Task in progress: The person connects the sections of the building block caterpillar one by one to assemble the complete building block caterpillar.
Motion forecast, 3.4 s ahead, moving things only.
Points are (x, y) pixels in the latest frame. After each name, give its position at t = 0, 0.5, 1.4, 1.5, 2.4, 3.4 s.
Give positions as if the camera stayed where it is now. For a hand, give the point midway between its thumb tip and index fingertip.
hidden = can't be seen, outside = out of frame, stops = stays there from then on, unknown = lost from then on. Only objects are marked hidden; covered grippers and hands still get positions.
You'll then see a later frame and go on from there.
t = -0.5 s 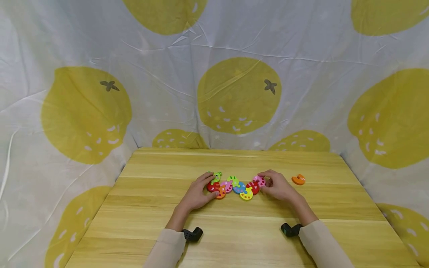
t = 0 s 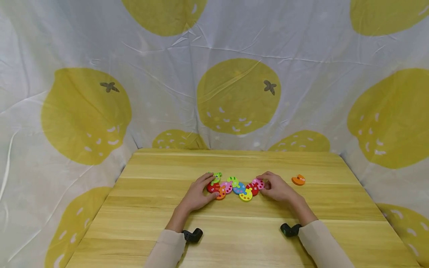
orange caterpillar tail block: (299, 180) (299, 180) (299, 180) (299, 180) (291, 181) (267, 185)
right hand: (254, 185) (264, 183) (295, 178) (296, 178) (287, 182) (262, 188)

